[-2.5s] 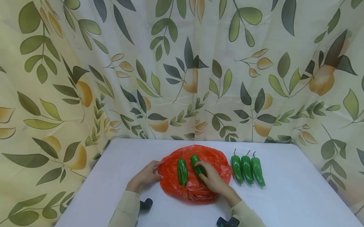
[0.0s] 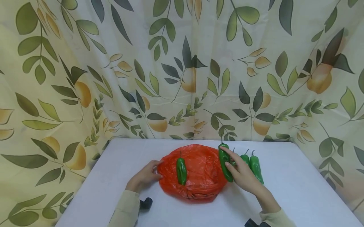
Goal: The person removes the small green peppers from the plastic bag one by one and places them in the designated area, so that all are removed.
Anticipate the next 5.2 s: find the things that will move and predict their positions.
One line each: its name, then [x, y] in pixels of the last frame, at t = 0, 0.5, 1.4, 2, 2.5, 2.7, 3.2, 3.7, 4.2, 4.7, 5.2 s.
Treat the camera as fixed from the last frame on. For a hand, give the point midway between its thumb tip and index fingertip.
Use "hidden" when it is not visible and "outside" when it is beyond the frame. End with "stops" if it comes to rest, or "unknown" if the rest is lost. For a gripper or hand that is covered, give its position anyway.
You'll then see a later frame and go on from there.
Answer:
small green pepper: [225, 162] [238, 158] [259, 159] [267, 164] [267, 169] stops
right hand: [228, 155] [242, 149] [261, 151] [271, 155] [272, 160] [272, 161] [273, 162] [271, 162] [270, 159] [263, 153] [239, 156]

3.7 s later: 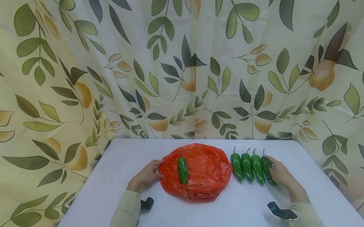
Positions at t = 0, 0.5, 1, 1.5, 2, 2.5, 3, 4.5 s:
small green pepper: [183, 170] [183, 170] [183, 170] [183, 170] [183, 170] [183, 170] [182, 170] [196, 166]
right hand: [273, 161] [272, 158] [265, 152] [240, 155] [213, 164] [190, 171] [185, 174] [199, 163]

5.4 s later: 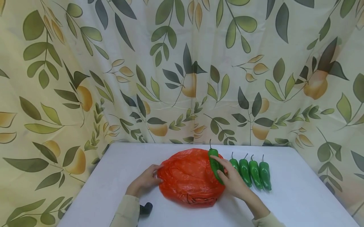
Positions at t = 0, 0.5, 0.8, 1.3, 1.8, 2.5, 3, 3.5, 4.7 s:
small green pepper: [216, 166] [226, 166] [234, 163] [248, 159] [260, 157] [275, 159] [282, 167] [282, 174] [276, 175]
right hand: [220, 163] [231, 162] [239, 159] [254, 154] [265, 153] [281, 153] [289, 160] [289, 167] [282, 168]

